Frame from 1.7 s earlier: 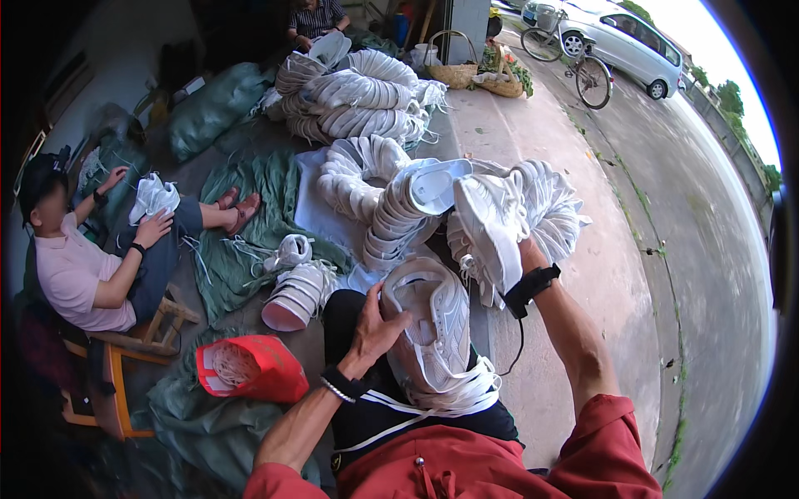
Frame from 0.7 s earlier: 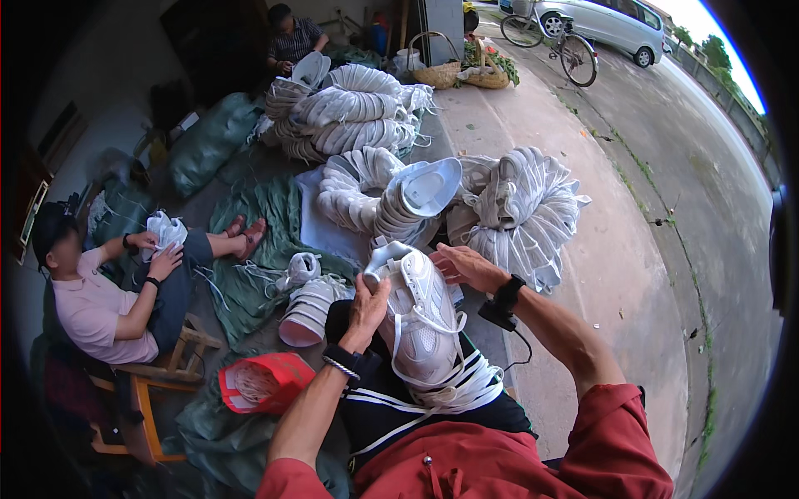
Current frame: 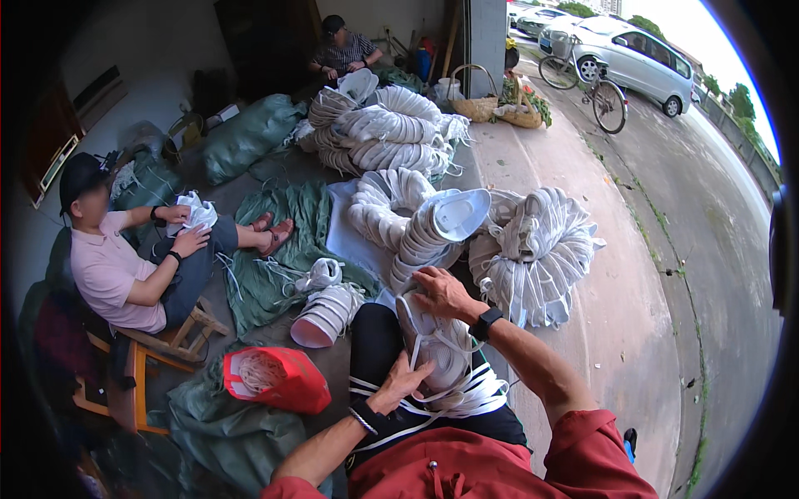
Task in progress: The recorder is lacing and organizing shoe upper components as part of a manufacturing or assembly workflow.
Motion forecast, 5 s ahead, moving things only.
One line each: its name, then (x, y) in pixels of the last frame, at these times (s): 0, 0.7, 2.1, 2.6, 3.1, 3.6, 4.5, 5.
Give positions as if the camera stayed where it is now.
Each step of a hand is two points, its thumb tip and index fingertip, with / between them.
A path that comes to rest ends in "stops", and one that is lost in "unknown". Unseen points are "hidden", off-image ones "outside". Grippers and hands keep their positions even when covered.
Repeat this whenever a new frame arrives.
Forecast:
flat white shoelace: (421, 339) (434, 325) (437, 321) (431, 325) (440, 326) (440, 325) (451, 315) (443, 321)
left hand: (433, 363)/(419, 347) (408, 375)/(404, 376) (223, 345)/(230, 348) (203, 400)/(203, 404) (246, 387)/(251, 393) (409, 325)/(411, 339) (423, 314)/(423, 324) (420, 319)/(422, 330)
right hand: (418, 297)/(415, 273) (475, 319)/(477, 327) (573, 217)/(566, 215) (671, 221)/(668, 217) (677, 317)/(676, 318) (630, 395)/(630, 397) (585, 373)/(583, 373) (465, 309)/(464, 318)

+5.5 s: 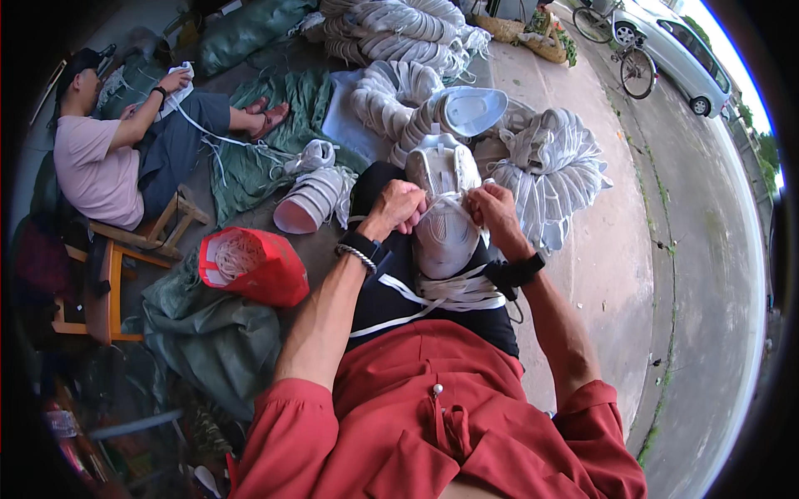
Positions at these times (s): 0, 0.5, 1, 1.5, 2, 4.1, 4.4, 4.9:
flat white shoelace: (444, 203) (442, 206) (435, 217) (443, 221) (443, 215) (443, 203) stops
left hand: (421, 196)/(420, 210) (422, 198)/(422, 211) (424, 194)/(423, 211) (419, 203)/(415, 218) (434, 209)/(419, 189) outside (312, 413)/(308, 405) (327, 422)/(328, 421)
right hand: (472, 191)/(469, 201) (465, 187)/(472, 190) (427, 185)/(430, 175) (432, 197)/(426, 184) (439, 201)/(429, 185) (561, 377)/(545, 366) (526, 408)/(520, 404) (511, 430)/(502, 410)

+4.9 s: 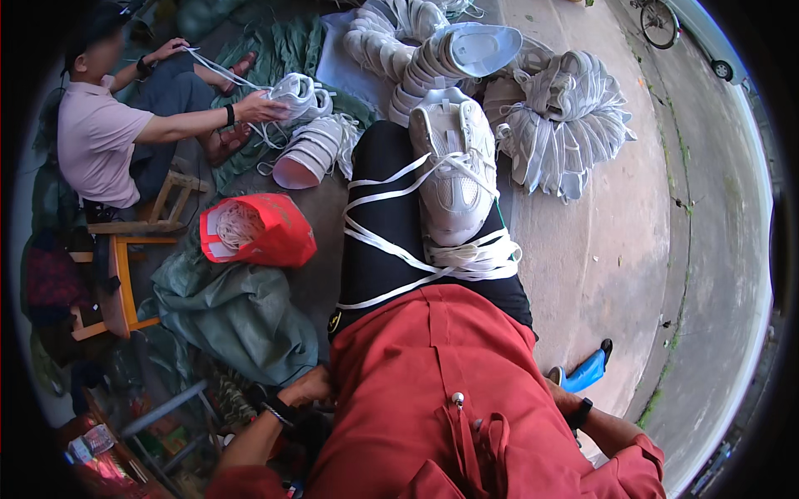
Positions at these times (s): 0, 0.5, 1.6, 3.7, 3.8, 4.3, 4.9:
flat white shoelace: (449, 163) (449, 163) (449, 163) (437, 173) (434, 177) (460, 174) (449, 180)
left hand: (341, 391)/(342, 389) (333, 357)/(329, 356) (436, 368)/(437, 352) (414, 154)/(423, 148) (413, 157)/(422, 151) (452, 147)/(451, 135) (532, 318)/(525, 303)
right hand: (519, 405)/(512, 381) (518, 368)/(517, 371) (495, 271)/(500, 269) (429, 157)/(428, 140) (430, 158)/(428, 142) (478, 144)/(475, 141) (460, 145)/(458, 130)

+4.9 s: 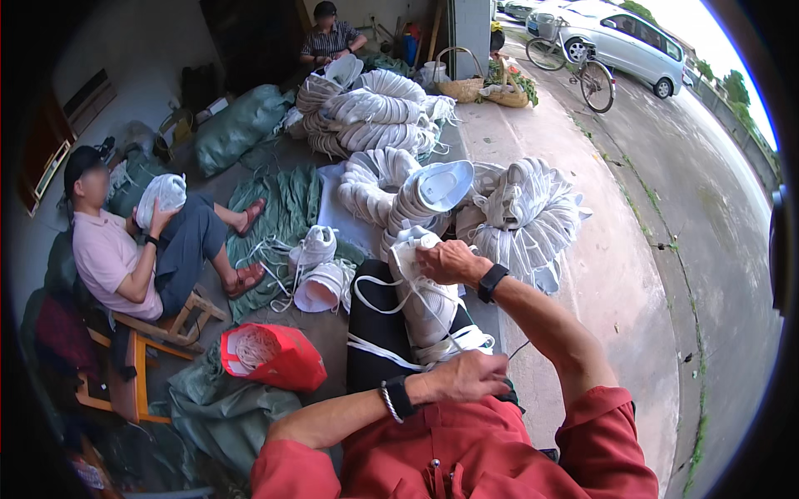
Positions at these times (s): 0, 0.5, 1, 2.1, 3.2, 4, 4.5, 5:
flat white shoelace: (418, 293) (434, 289) (427, 291) (425, 273) (420, 282) (423, 268) (421, 274) (409, 271)
left hand: (500, 381)/(492, 372) (424, 266)/(427, 268) (414, 267)/(414, 273) (290, 281)/(297, 279) (403, 295)/(399, 292) (395, 276)/(392, 279) (404, 269)/(401, 262) (383, 267)/(380, 268)
right hand: (427, 268)/(424, 257) (439, 269)/(430, 264) (433, 269)/(430, 264) (573, 166)/(567, 166) (425, 266)/(429, 265) (480, 228)/(488, 224) (432, 269)/(429, 260) (426, 271)/(429, 259)

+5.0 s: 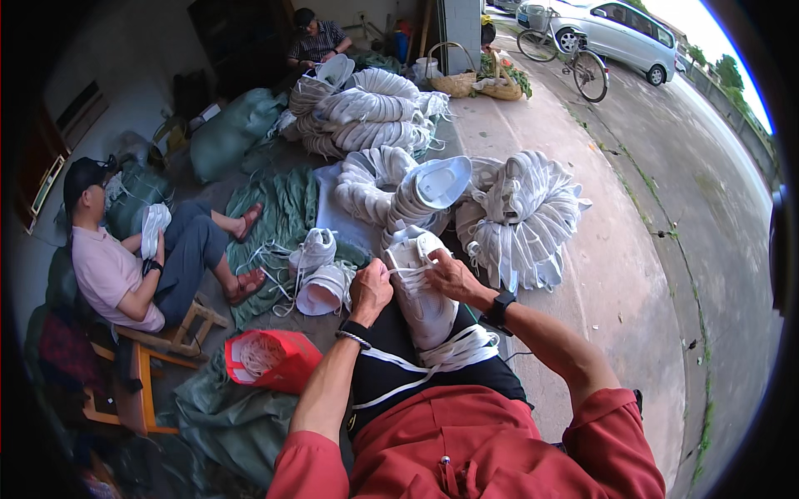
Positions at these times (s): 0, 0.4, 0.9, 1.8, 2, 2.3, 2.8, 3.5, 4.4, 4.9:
flat white shoelace: (412, 272) (423, 273) (423, 278) (428, 277) (432, 279) (424, 282) (424, 280) (417, 284) (417, 296) (429, 278)
left hand: (385, 269)/(382, 270) (278, 308)/(277, 300) (272, 341)/(270, 336) (397, 285)/(400, 293) (400, 277)/(398, 282) (403, 278)/(398, 282) (398, 277)/(394, 283) (392, 277)/(386, 276) (390, 282)/(392, 267) (422, 257)/(422, 259)
right hand: (429, 271)/(431, 259) (553, 189)/(549, 197) (660, 228)/(656, 229) (574, 299)/(574, 302) (505, 277)/(503, 283) (440, 265)/(438, 275) (442, 266)/(443, 277) (425, 270)/(427, 263) (397, 274)/(397, 264) (439, 251)/(435, 245)

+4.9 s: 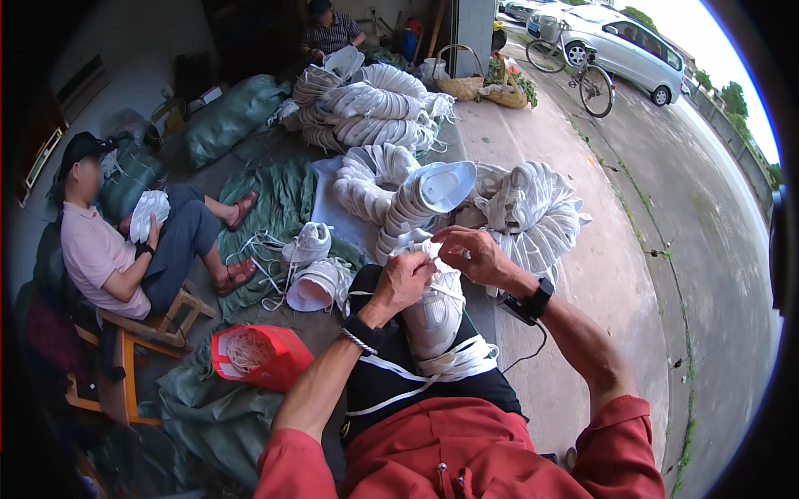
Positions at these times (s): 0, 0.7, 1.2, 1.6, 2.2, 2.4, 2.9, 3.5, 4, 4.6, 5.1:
flat white shoelace: (437, 284) (437, 289) (434, 291) (407, 284) (424, 284) (431, 288) (429, 291) (426, 291) (392, 285) (387, 315) (421, 291)
left hand: (431, 263)/(430, 264) (437, 287)/(435, 292) (431, 272)/(438, 274) (371, 274)/(367, 275) (416, 268)/(415, 274) (418, 262)/(408, 261) (419, 275)/(408, 272) (417, 275)/(408, 268) (362, 280)/(359, 279) (395, 350)/(400, 350) (408, 273)/(406, 270)
right hand: (449, 257)/(446, 251) (452, 271)/(438, 257) (449, 273)/(438, 259) (441, 268)/(440, 263) (432, 262)/(434, 261) (434, 258)/(433, 254) (430, 270)/(428, 266) (429, 268)/(431, 265) (421, 272)/(417, 269) (354, 283)/(348, 271) (428, 271)/(428, 266)

